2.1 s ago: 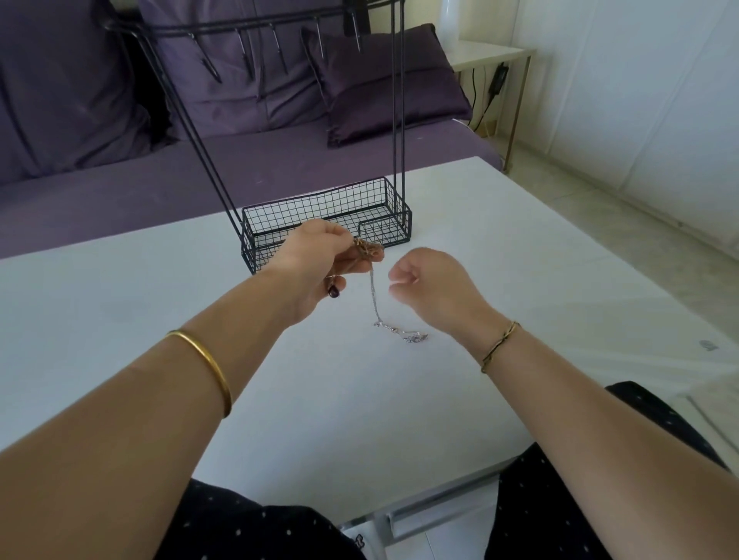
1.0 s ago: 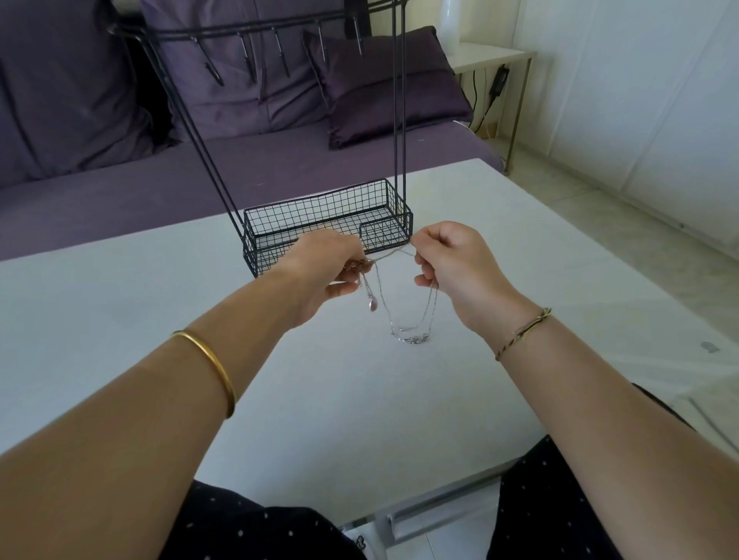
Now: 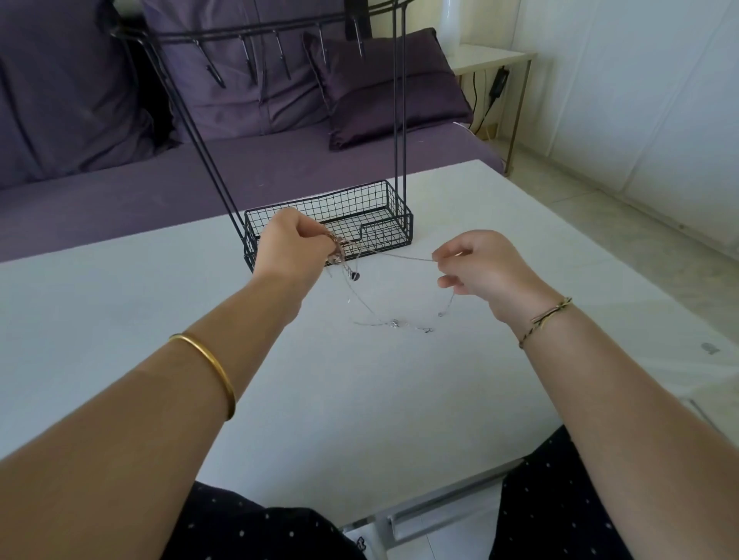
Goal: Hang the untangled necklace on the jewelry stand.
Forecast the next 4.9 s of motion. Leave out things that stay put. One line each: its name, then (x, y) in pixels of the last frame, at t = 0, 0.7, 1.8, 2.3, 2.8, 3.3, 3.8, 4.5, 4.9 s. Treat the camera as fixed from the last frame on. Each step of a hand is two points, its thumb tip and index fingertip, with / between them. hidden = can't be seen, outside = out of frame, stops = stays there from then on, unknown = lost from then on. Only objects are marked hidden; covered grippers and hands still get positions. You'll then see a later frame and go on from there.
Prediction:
tangled necklace chains with pendant: (356, 275) (357, 271) (384, 284) (389, 294) (396, 289) (396, 287) (395, 287) (396, 288) (384, 292)
left hand: (321, 240)/(324, 230) (334, 237)/(341, 228) (371, 276)/(377, 297) (379, 283)/(380, 295) (384, 275)/(382, 278) (365, 270)/(389, 264) (375, 247)/(378, 252) (382, 250)/(388, 257) (367, 255)/(372, 256)
right hand: (446, 261)/(433, 259) (450, 258)/(439, 255) (434, 253)/(426, 257) (400, 254)/(391, 260) (402, 261)/(396, 267) (409, 264)/(397, 256) (416, 270)/(400, 270) (395, 262)/(399, 266) (419, 245)/(417, 247)

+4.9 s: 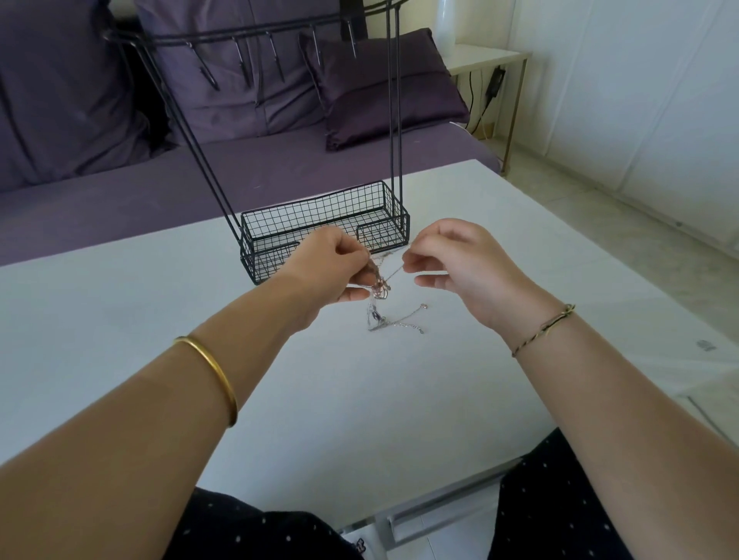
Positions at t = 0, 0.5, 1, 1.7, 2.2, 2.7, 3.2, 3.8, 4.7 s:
tangled necklace chains with pendant: (380, 293) (376, 290) (379, 302) (382, 298) (386, 289) (407, 297) (377, 287) (383, 286) (407, 283)
left hand: (363, 256)/(368, 257) (348, 260)/(368, 253) (373, 266)/(381, 267) (372, 259)/(377, 262) (370, 256)/(374, 260) (397, 276)/(397, 280) (360, 248)/(363, 246) (364, 267)/(366, 262) (385, 278)/(384, 277)
right hand: (415, 246)/(413, 248) (404, 243)/(414, 242) (421, 235)/(416, 239) (400, 275)/(393, 272) (413, 251)/(406, 254) (424, 243)/(416, 248) (416, 274)/(410, 279) (427, 248)/(423, 252) (457, 241)/(454, 239)

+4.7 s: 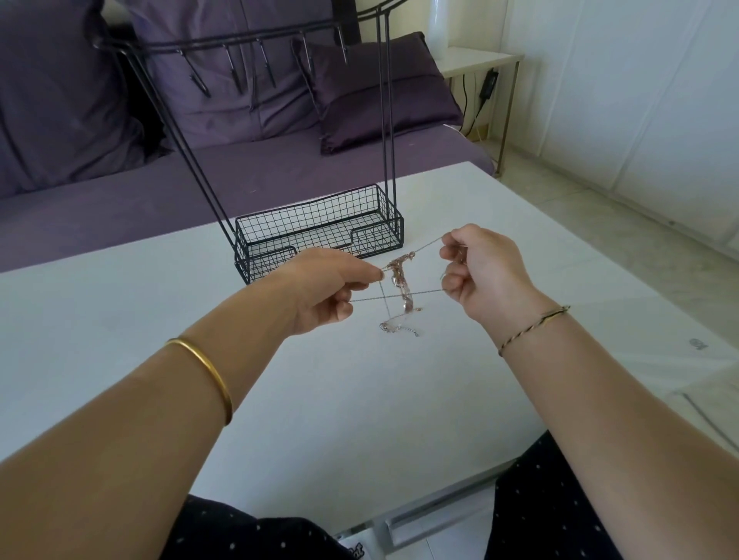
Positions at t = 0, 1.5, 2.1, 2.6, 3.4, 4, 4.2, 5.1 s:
tangled necklace chains with pendant: (401, 286) (400, 290) (396, 288) (410, 299) (358, 293) (367, 282) (368, 281) (321, 275)
left hand: (378, 281)/(377, 281) (359, 262)/(366, 268) (355, 285)/(361, 287) (403, 303)/(395, 293) (336, 260)/(345, 258) (367, 218)/(377, 250) (368, 210)/(384, 247) (300, 246)/(305, 246)
right hand: (450, 244)/(447, 242) (414, 261)/(412, 266) (440, 242)/(435, 240) (409, 238)/(404, 243) (386, 315)/(373, 304) (388, 322)/(392, 300) (369, 312)/(370, 297) (428, 258)/(428, 265)

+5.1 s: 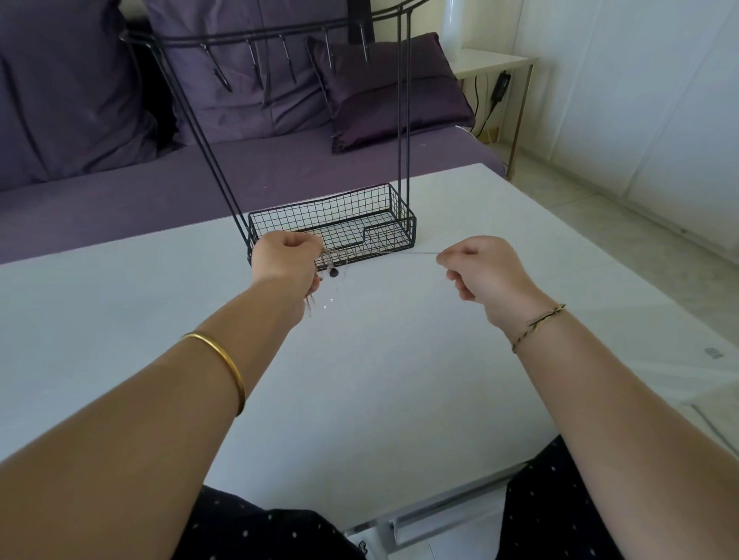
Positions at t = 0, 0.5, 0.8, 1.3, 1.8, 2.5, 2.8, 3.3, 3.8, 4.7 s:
tangled necklace chains with pendant: (335, 271) (338, 272) (350, 275) (374, 284) (368, 277) (383, 277) (374, 283) (360, 283) (359, 281) (353, 282)
left hand: (315, 241)/(320, 242) (325, 234)/(330, 237) (337, 241)/(343, 241) (377, 241)/(379, 246) (361, 232)/(366, 234) (379, 248)/(382, 238) (367, 267)/(380, 264) (332, 254)/(349, 243) (331, 250)/(342, 238) (328, 239)/(340, 229)
right hand: (442, 258)/(442, 264) (442, 250)/(441, 255) (449, 238)/(460, 248) (398, 279)/(403, 279) (387, 275)/(387, 275) (406, 246)/(406, 264) (411, 241)/(414, 266) (383, 261)/(391, 277) (401, 271)/(396, 280) (391, 296)/(383, 293)

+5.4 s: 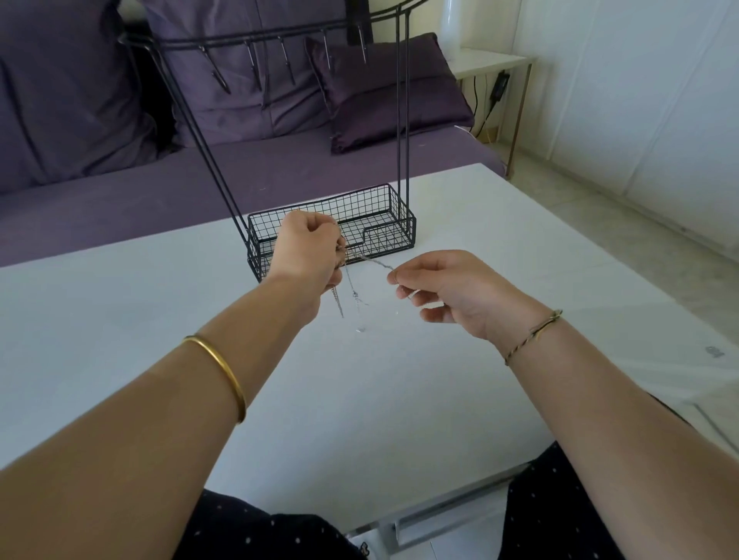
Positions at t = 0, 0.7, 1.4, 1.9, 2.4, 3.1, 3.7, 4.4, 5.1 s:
left hand: (322, 245)/(337, 235) (321, 244)/(337, 234) (313, 243)/(329, 234) (304, 242)/(321, 231) (308, 239)/(322, 219) (342, 237)/(351, 226) (335, 236)/(348, 224) (311, 240)/(326, 228) (298, 243)/(314, 232)
right hand: (396, 278)/(390, 282) (421, 264)/(434, 266) (410, 257)/(432, 270) (412, 270)/(407, 263) (398, 264)/(401, 274) (416, 258)/(421, 273) (401, 273)/(401, 282) (393, 252)/(373, 279) (407, 271)/(385, 273)

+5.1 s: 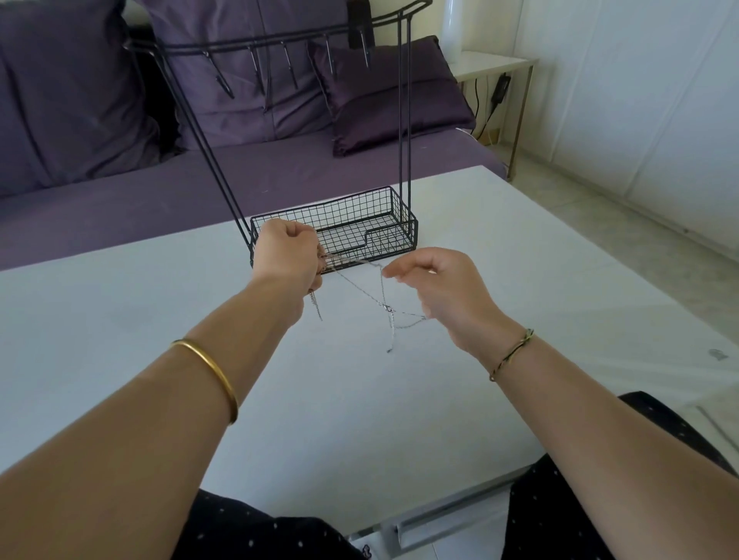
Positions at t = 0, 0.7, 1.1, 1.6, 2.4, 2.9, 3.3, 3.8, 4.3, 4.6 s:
tangled necklace chains with pendant: (360, 285) (367, 273) (370, 284) (372, 289) (362, 287) (376, 296) (374, 298) (375, 299) (372, 294) (369, 292)
left hand: (301, 246)/(317, 235) (339, 235)/(350, 223) (326, 243)/(340, 233) (345, 249)/(363, 264) (359, 234)/(364, 274) (371, 232)/(390, 279) (375, 231)/(394, 276) (375, 230)/(393, 276) (370, 222)/(390, 267) (365, 216)/(387, 261)
right hand: (409, 273)/(387, 275) (378, 277)/(382, 259) (394, 253)/(389, 264) (436, 243)/(426, 235) (498, 235)/(471, 245) (448, 281)/(428, 271) (406, 288)/(406, 276) (390, 309)/(393, 298) (376, 327)/(402, 318) (377, 329)/(399, 350)

